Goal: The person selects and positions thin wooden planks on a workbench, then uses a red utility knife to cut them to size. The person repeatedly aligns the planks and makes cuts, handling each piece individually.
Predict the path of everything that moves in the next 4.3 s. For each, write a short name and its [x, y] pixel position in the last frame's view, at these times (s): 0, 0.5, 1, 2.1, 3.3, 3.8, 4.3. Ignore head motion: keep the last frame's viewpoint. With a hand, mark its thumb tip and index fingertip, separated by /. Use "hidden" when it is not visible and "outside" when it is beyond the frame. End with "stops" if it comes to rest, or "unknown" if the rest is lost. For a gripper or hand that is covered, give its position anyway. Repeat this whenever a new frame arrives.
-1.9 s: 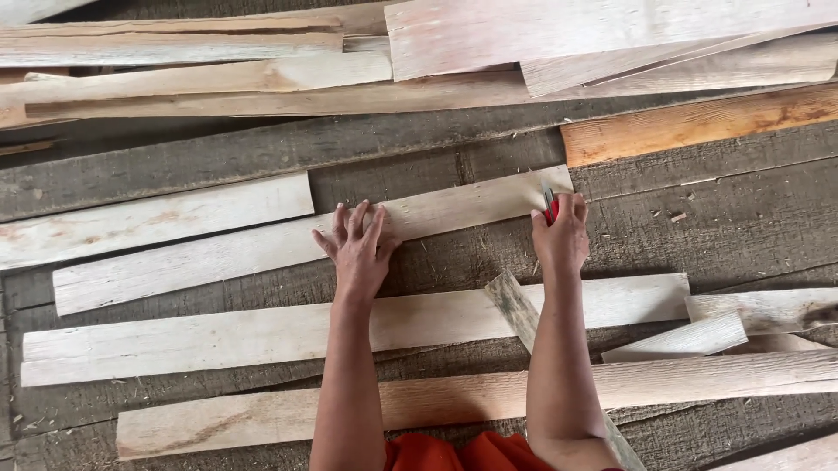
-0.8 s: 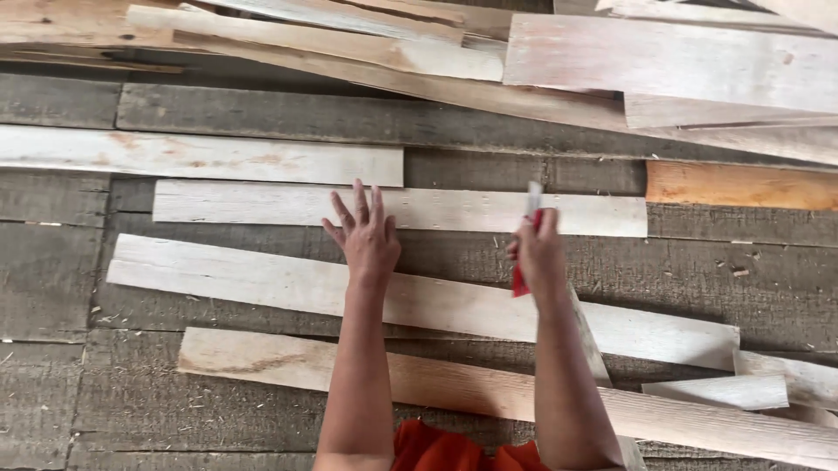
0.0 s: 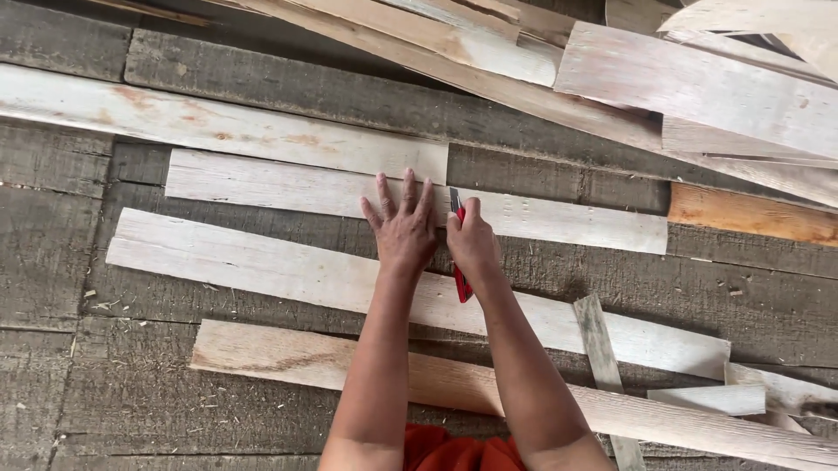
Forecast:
red utility knife: [460, 246] [549, 331] [603, 356] [596, 386] [458, 331] [455, 326] [449, 333]
dark wooden straightedge slat: [608, 379] [608, 379] [612, 416] [516, 330] [427, 305] [430, 295] [431, 294]
left hand: [433, 215]/[431, 182] [526, 351]/[542, 333] [569, 438]/[592, 398] [483, 393]/[482, 360] [423, 259]/[421, 223] [433, 242]/[431, 206] [434, 244]/[436, 202]
right hand: [452, 214]/[460, 212] [545, 343]/[552, 337] [594, 375]/[608, 361] [582, 364]/[576, 344] [438, 334]/[437, 318] [441, 328]/[442, 305] [438, 338]/[442, 302]

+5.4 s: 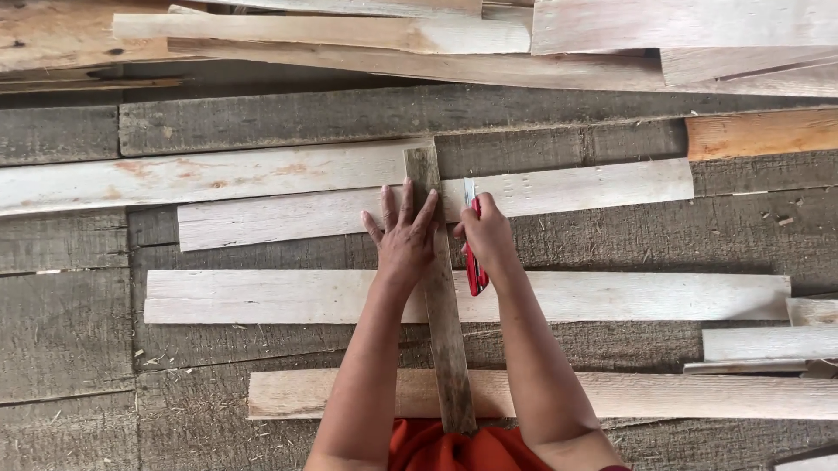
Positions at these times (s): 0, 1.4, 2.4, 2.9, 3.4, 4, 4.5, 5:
red utility knife: [473, 242] [458, 249] [465, 302] [458, 245] [461, 256] [465, 293] [458, 242] [458, 244]
right hand: [465, 208]/[465, 211] [443, 207]/[451, 206] [448, 262]/[457, 260] [446, 208]/[454, 211] [445, 210]/[450, 214] [445, 251]/[457, 254] [445, 205]/[453, 209] [442, 203]/[451, 206]

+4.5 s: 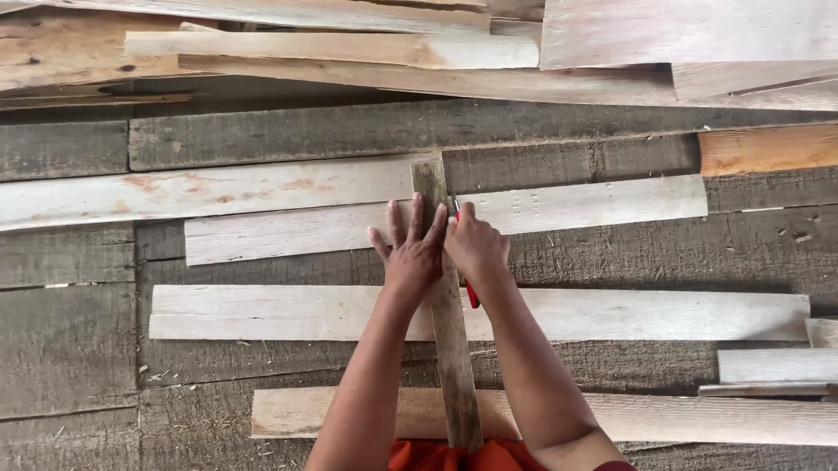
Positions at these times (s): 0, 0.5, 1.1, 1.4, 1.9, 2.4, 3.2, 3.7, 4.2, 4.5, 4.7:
red utility knife: [465, 259] [463, 255] [457, 280] [466, 298] [462, 249] [457, 245] [467, 266] [476, 305] [508, 370] stops
right hand: [452, 221]/[460, 224] [448, 218]/[458, 221] [448, 243]/[458, 241] [449, 260]/[461, 260] [458, 221]/[464, 224] [447, 217]/[458, 219] [450, 230]/[457, 230] [453, 262]/[462, 263] [466, 279]/[481, 279] [538, 240]/[542, 240] [542, 240]/[542, 243]

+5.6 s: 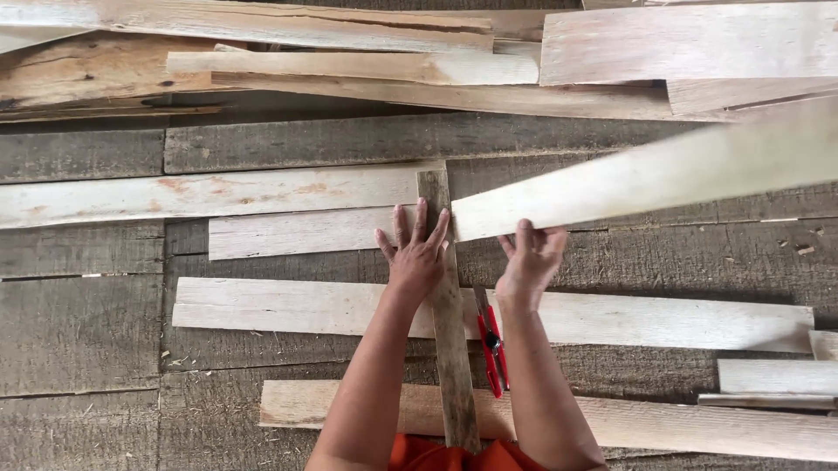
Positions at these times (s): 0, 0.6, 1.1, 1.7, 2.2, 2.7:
dark wooden straightedge slat: [446, 310] [448, 308] [424, 311] [425, 312] [417, 314] [415, 315]
short pale wooden plank piece: [642, 179] [624, 220] [597, 208] [566, 200] stops
left hand: [447, 246]/[448, 212] [458, 250]/[446, 211] [439, 252]/[440, 219] [427, 246]/[424, 225] [411, 248]/[413, 239] [459, 238]/[456, 214]
right hand: [530, 222]/[541, 229] [560, 239]/[569, 243] [542, 225]/[549, 226] [446, 242]/[452, 234] [435, 252]/[443, 243] [486, 245]/[499, 237]

